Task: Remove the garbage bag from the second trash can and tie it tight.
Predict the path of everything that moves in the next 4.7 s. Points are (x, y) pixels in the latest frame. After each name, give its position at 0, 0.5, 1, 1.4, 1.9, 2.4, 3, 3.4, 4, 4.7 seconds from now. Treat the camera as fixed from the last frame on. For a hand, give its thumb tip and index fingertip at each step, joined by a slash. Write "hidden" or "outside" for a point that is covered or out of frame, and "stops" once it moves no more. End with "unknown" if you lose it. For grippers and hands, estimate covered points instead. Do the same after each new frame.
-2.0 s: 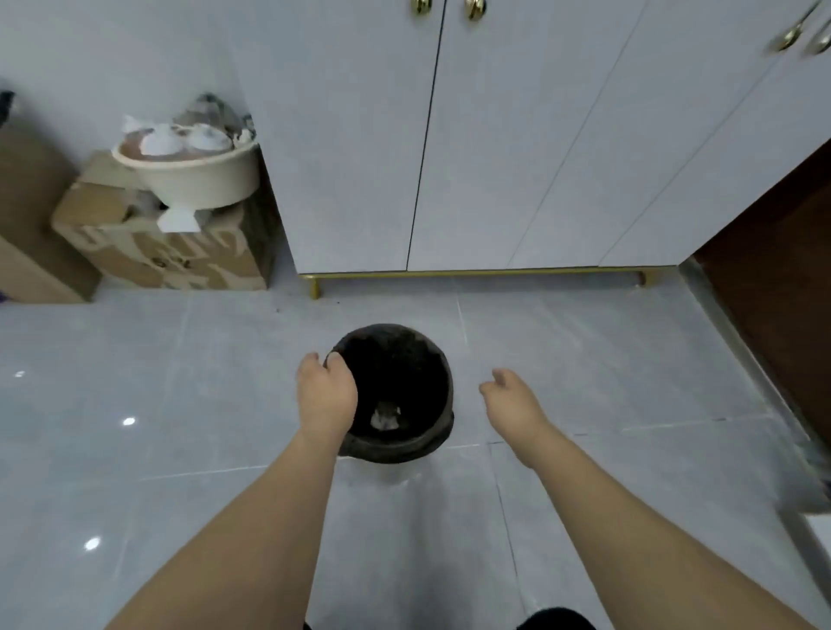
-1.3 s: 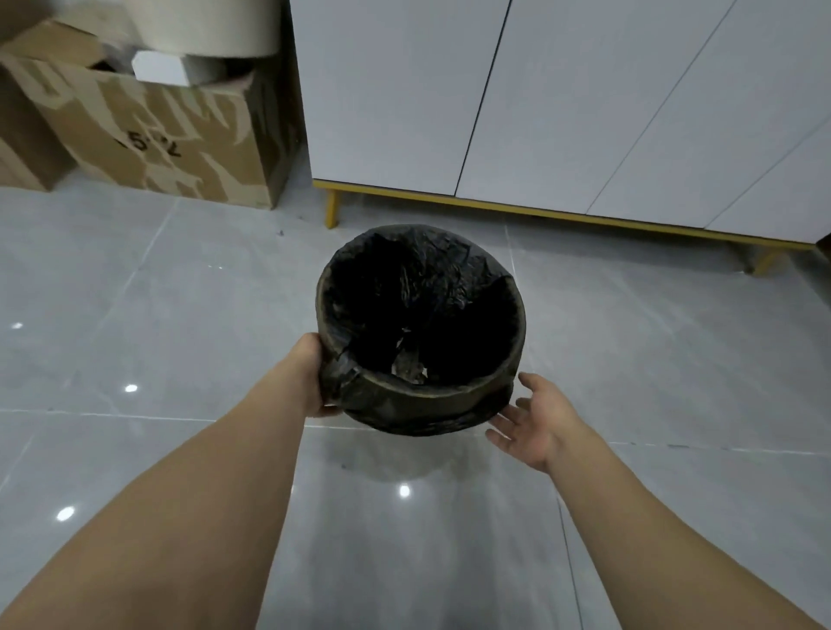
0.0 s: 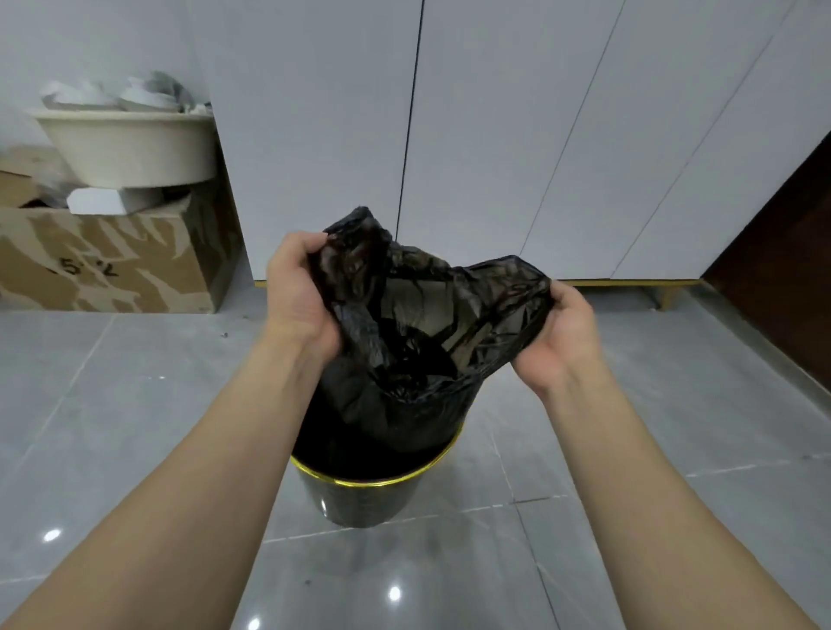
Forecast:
black garbage bag: (409, 351) (574, 298) (615, 473) (554, 479) (544, 492) (548, 527) (559, 512) (546, 535) (552, 548) (563, 560)
left hand: (332, 236)/(368, 234) (586, 58)/(688, 55) (552, 335)/(563, 354) (490, 451)/(450, 444) (557, 456)/(518, 460) (539, 479)/(532, 462) (526, 498)/(528, 492) (497, 542)/(504, 549) (484, 555)/(471, 558) (501, 553)/(523, 576)
right hand: (537, 281)/(508, 272) outside (728, 304)/(730, 322) (742, 354)/(771, 377) (695, 335)/(706, 365) (757, 370)/(739, 391) (696, 430)/(697, 438) (646, 472)/(662, 483) (633, 488)/(663, 506) (666, 552)/(668, 564)

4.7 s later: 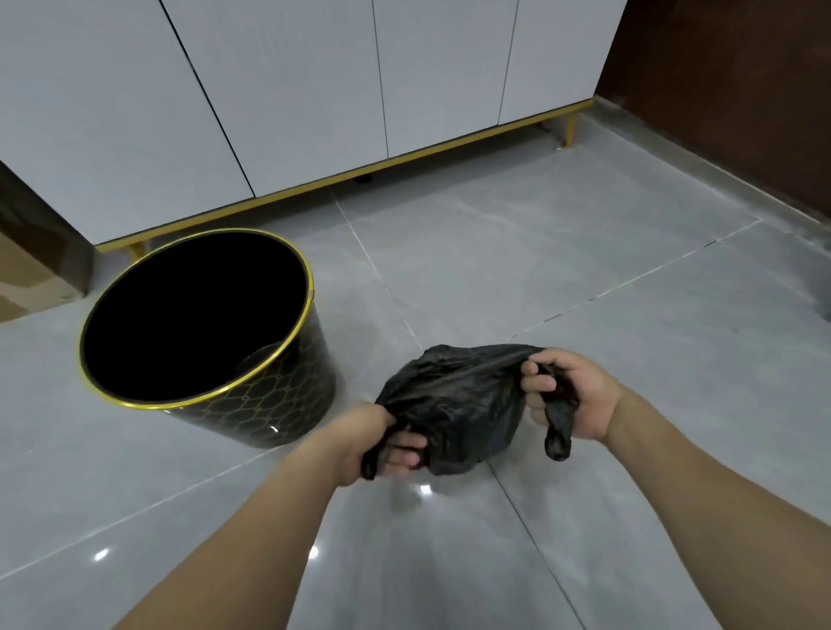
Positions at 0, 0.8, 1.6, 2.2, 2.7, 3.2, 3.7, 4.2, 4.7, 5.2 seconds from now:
black garbage bag: (461, 405) (485, 359) (450, 382) (437, 384) (431, 389) (440, 413) (427, 395) (438, 400) (433, 416) (442, 402)
left hand: (392, 420)/(415, 431) (416, 426)/(415, 425) (374, 403)/(376, 391) (355, 379)/(361, 380) (374, 362)/(380, 371) (395, 365)/(401, 366) (379, 342)/(392, 354) (393, 326)/(409, 334) (396, 364)/(411, 349) (390, 363)/(400, 350)
right hand: (525, 361)/(533, 372) (565, 286)/(557, 279) (459, 395)/(436, 381) (408, 436)/(416, 420) (432, 397)/(401, 370) (467, 389)/(460, 395) (448, 354)/(443, 341) (454, 354)/(429, 324) (436, 370)/(441, 379) (439, 353)/(433, 359)

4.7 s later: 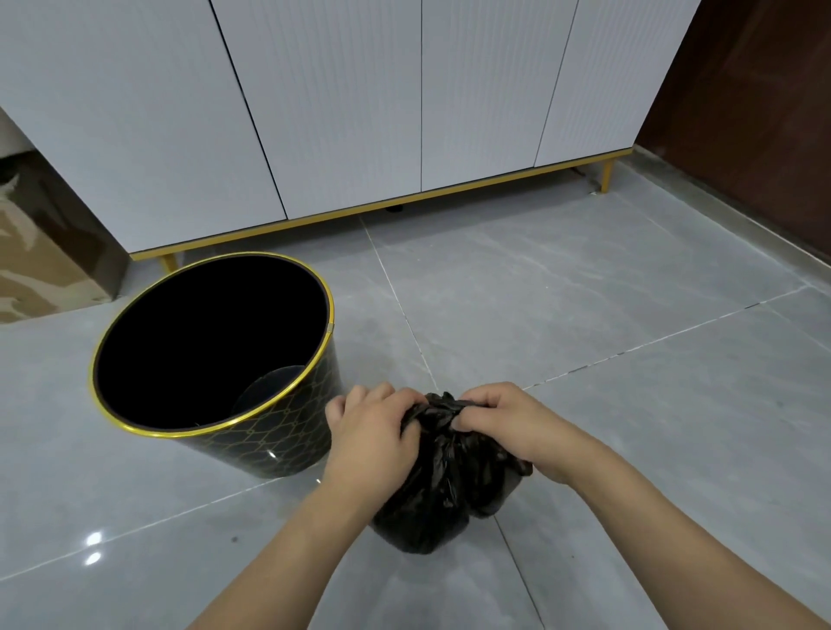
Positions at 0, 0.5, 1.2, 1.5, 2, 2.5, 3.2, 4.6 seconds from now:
black garbage bag: (445, 474) (456, 459) (468, 463) (464, 460) (462, 460) (446, 477) (449, 462) (459, 481)
left hand: (410, 411)/(428, 396) (404, 409)/(416, 394) (426, 462)/(418, 414) (439, 421)/(441, 435) (399, 424)/(387, 443) (396, 440)/(363, 470) (425, 507)/(413, 516) (388, 380)/(392, 373)
right hand: (452, 424)/(457, 434) (457, 407)/(451, 411) (490, 414)/(468, 436) (465, 393)/(459, 421) (500, 379)/(523, 421) (482, 401)/(539, 442) (455, 435)/(448, 426) (445, 438)/(455, 438)

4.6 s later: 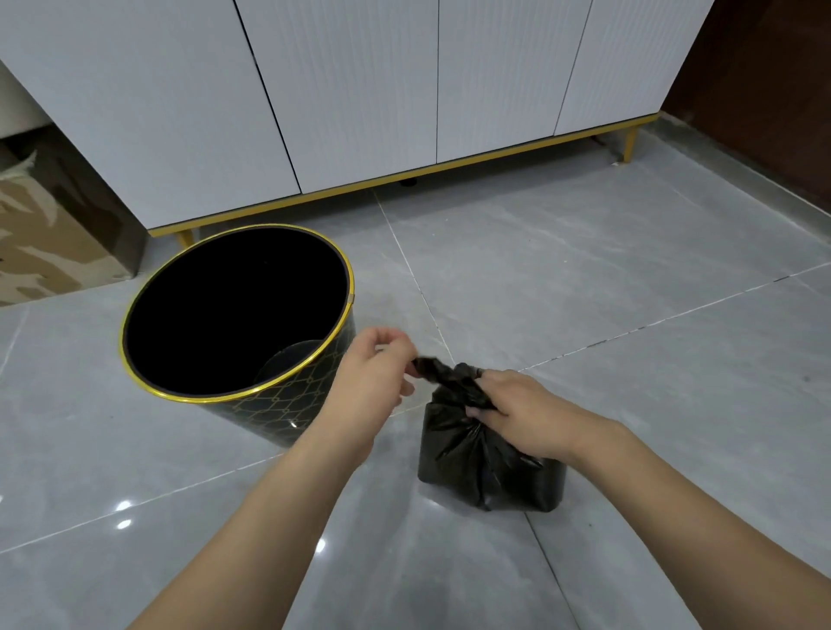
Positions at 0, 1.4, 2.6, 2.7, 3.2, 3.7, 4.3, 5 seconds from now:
black garbage bag: (480, 448) (494, 452) (479, 481) (482, 475) (494, 458) (498, 452) (492, 437) (474, 433)
left hand: (410, 349)/(414, 341) (466, 411)/(463, 407) (450, 410)/(462, 406) (446, 410)/(460, 406) (464, 450)/(459, 414) (487, 435)/(454, 428) (452, 421)/(440, 418) (387, 415)/(384, 432)
right hand: (466, 407)/(476, 408) (496, 399)/(499, 411) (485, 424)/(482, 433) (481, 418)/(472, 414) (498, 410)/(477, 420) (494, 398)/(472, 410) (494, 388)/(481, 394) (506, 365)/(518, 384)

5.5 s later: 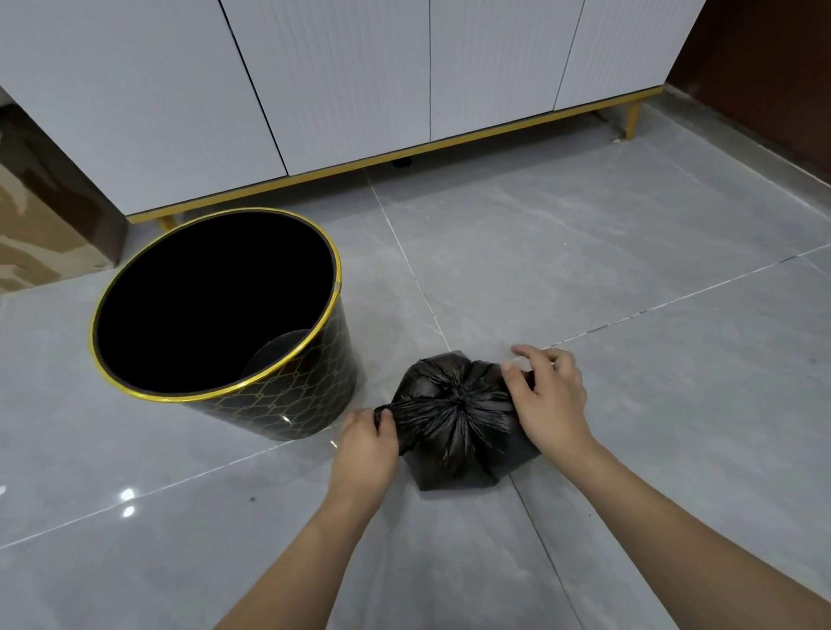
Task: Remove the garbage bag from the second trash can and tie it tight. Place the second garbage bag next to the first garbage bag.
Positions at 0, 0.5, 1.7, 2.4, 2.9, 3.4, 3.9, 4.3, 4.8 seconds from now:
black garbage bag: (458, 421) (476, 394) hidden hidden hidden hidden outside outside outside
left hand: (384, 408)/(388, 426) (433, 357)/(432, 363) unknown
right hand: (507, 364)/(508, 355) (528, 349)/(506, 369) unknown

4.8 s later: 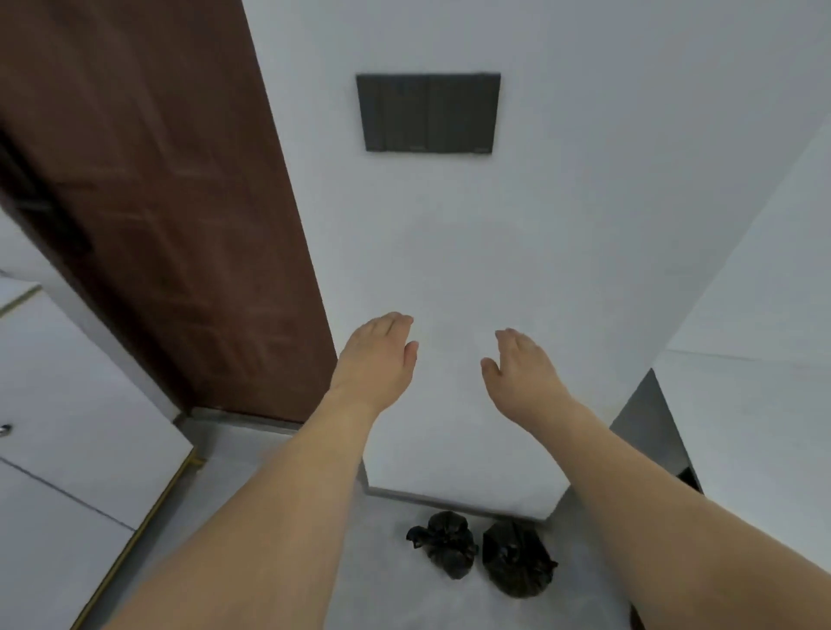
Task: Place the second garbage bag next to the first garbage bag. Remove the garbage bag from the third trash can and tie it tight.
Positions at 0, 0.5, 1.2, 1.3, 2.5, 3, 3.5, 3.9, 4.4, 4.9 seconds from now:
left hand: (410, 341)/(405, 318) (273, 345)/(257, 311) unknown
right hand: (490, 355)/(502, 330) (362, 352)/(373, 316) unknown

